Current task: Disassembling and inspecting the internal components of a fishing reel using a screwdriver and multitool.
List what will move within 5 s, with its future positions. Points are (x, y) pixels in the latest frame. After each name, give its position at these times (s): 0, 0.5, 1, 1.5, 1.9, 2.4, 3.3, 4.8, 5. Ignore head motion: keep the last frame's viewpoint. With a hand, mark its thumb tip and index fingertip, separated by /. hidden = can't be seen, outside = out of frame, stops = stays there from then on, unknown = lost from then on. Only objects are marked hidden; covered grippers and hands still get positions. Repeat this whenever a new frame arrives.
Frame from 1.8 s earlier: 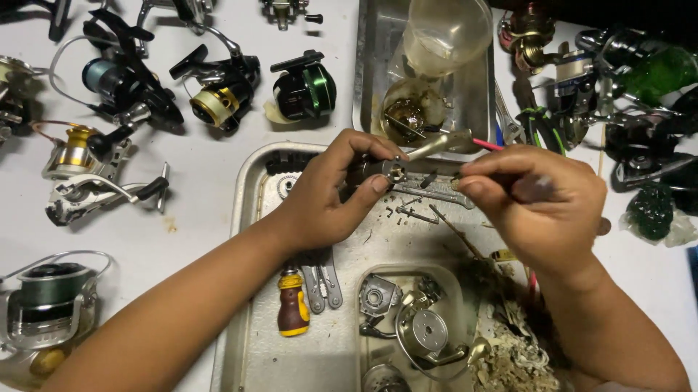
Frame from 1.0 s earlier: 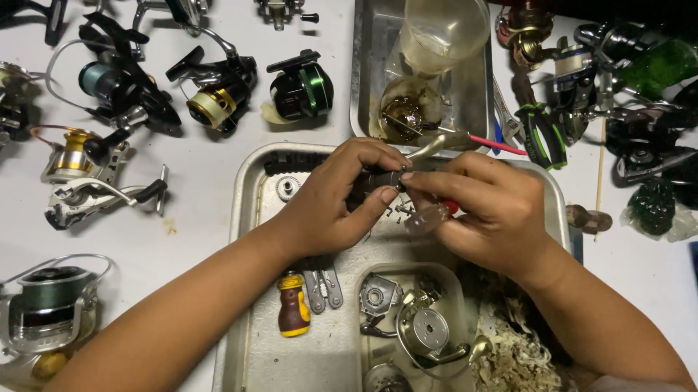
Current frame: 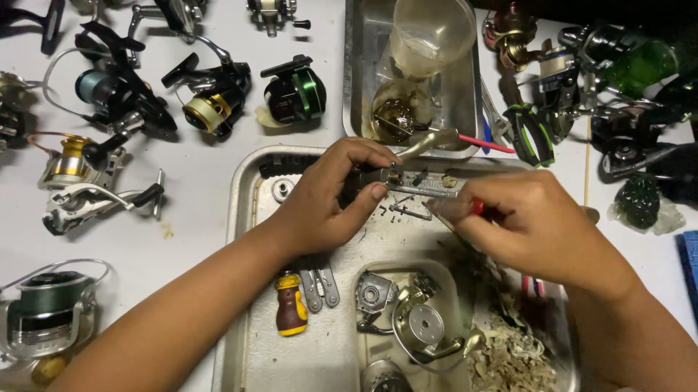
fishing reel body with metal foot: (378, 176) (377, 175) (382, 170) (391, 172) (393, 174) (386, 172) stops
long screwdriver with red and clear handle: (471, 207) (433, 205) (527, 194) (637, 127) (575, 116) (581, 119) (552, 151) (556, 189) (554, 193)
right hand: (458, 210)/(476, 239) (403, 191)/(404, 174) (510, 182)/(466, 187) (660, 102)/(622, 73) (589, 111)/(581, 95) (548, 135)/(551, 115) (518, 161)/(536, 153) (499, 198)/(507, 172) (497, 197)/(507, 182)

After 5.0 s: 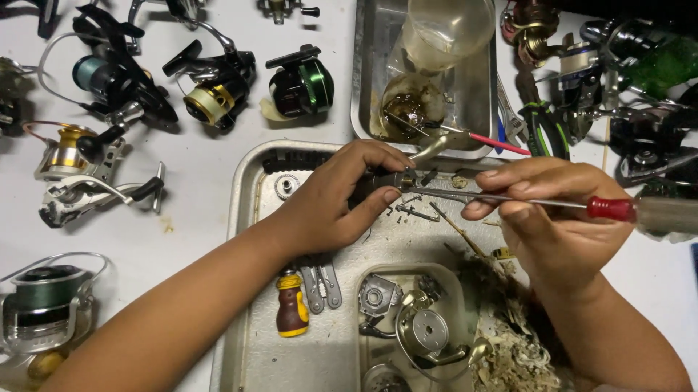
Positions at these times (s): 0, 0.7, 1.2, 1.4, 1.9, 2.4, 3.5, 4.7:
fishing reel body with metal foot: (393, 179) (395, 181) (395, 181) (395, 182) (396, 182) (396, 183) (367, 148) (362, 162)
long screwdriver with red and clear handle: (575, 205) (577, 188) (580, 195) (575, 199) (575, 201) (577, 195) outside outside
left hand: (392, 193)/(401, 168) (394, 195)/(404, 170) (395, 195)/(403, 168) (395, 196)/(405, 170) (395, 196)/(404, 170) (402, 209)/(411, 168) (365, 153)/(381, 122) (368, 165)/(378, 144)
right hand: (511, 206)/(522, 190) (521, 199)/(526, 179) (525, 205)/(537, 181) (524, 209)/(535, 191) (525, 211)/(534, 188) (514, 199)/(534, 190) outside/(661, 145) outside

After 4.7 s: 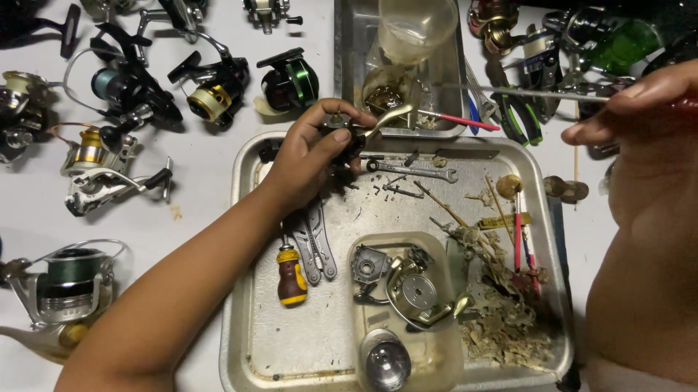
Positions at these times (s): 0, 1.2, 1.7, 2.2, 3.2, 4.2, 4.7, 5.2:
fishing reel body with metal foot: (345, 135) (372, 139) (374, 145) stops
long screwdriver with red and clear handle: (638, 101) (559, 144) (522, 144) (517, 154) (516, 176) (522, 173) (513, 172) (514, 169)
left hand: (349, 136)/(358, 120) (398, 152)/(403, 129) (395, 156)/(403, 136) stops
right hand: outside/(631, 93) (605, 151)/(543, 150) (557, 140)/(509, 148) (555, 169)/(512, 158) (594, 214)/(586, 170) (607, 195)/(597, 152) (583, 199)/(573, 161) (575, 192)/(566, 153)

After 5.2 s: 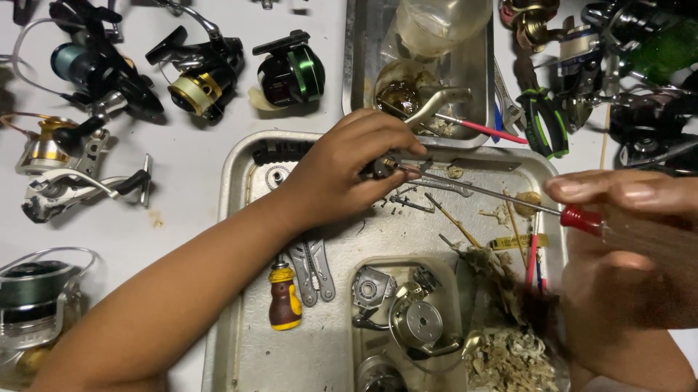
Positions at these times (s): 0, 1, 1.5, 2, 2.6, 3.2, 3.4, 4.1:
long screwdriver with red and clear handle: (556, 212) (556, 230) (573, 217) (563, 226) (552, 256) (552, 247) (561, 238) (556, 235)
left hand: (413, 180)/(421, 155) (413, 185)/(423, 157) (421, 189)/(426, 161) (420, 191)/(426, 162) (419, 192)/(426, 164) (420, 191)/(429, 133) (419, 192)/(432, 132) (418, 188)/(428, 125)
right hand: (635, 258)/(623, 201) (586, 256)/(555, 200) (590, 200)/(539, 199) (593, 280)/(607, 200) (610, 336)/(583, 258) (638, 307)/(639, 252) (662, 307)/(667, 232) (662, 318)/(644, 236)

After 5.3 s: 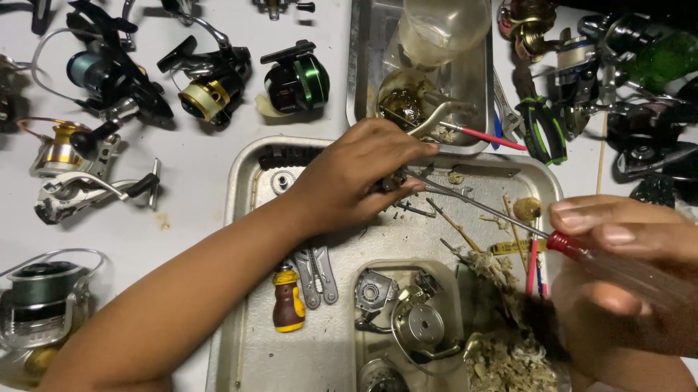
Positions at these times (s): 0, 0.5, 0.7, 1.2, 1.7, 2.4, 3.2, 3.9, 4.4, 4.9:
fishing reel body with metal foot: (392, 179) (390, 180) (386, 166) (382, 178) (389, 193) (386, 200) (388, 208) (382, 194) (390, 185) (398, 199)
long screwdriver with red and clear handle: (548, 236) (547, 227) (660, 237) (504, 174) (471, 252) (439, 229) (475, 204) (480, 238) (590, 188) (639, 174)
left hand: (420, 193)/(434, 152) (420, 193)/(433, 149) (420, 178)/(432, 125) (369, 144)/(414, 101) (380, 134)/(439, 154) (387, 140)/(440, 178) (393, 147)/(438, 170) (385, 130)/(443, 165) (417, 176)/(434, 149) (424, 214)/(428, 199)
right hand: (626, 292)/(618, 237) (619, 241)/(571, 220) (694, 222)/(684, 228) (456, 186)/(484, 91) (416, 273)/(408, 207) (414, 200)/(402, 184) (442, 183)/(439, 187) (435, 239)/(430, 228) (536, 150)/(554, 106) (692, 178)/(664, 206)

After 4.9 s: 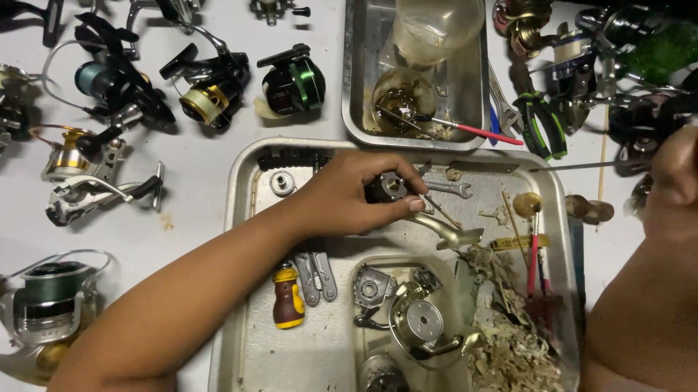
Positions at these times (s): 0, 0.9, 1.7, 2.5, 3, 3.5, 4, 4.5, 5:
fishing reel body with metal foot: (394, 193) (402, 195) (388, 199) (397, 209) (398, 215) (399, 216) (397, 214) (404, 220) (404, 221)
long screwdriver with red and clear handle: (638, 163) (549, 166) (569, 200) (545, 233) (545, 230) (546, 233) (551, 234) (571, 229) (557, 240)
left hand: (419, 207)/(423, 192) (428, 215)/(425, 199) (413, 213)/(426, 205) (410, 223)/(412, 220) (412, 228)/(405, 220) (415, 230)/(403, 221) (413, 227)/(407, 220) (426, 230)/(409, 228) (423, 232)/(400, 230)
right hand: (692, 166)/(665, 195) (696, 142)/(597, 168) (623, 218)/(601, 180) (535, 243)/(483, 229) (558, 252)/(493, 225) (574, 246)/(496, 228) (574, 244)/(490, 228) (604, 224)/(527, 220) (568, 252)/(504, 223)

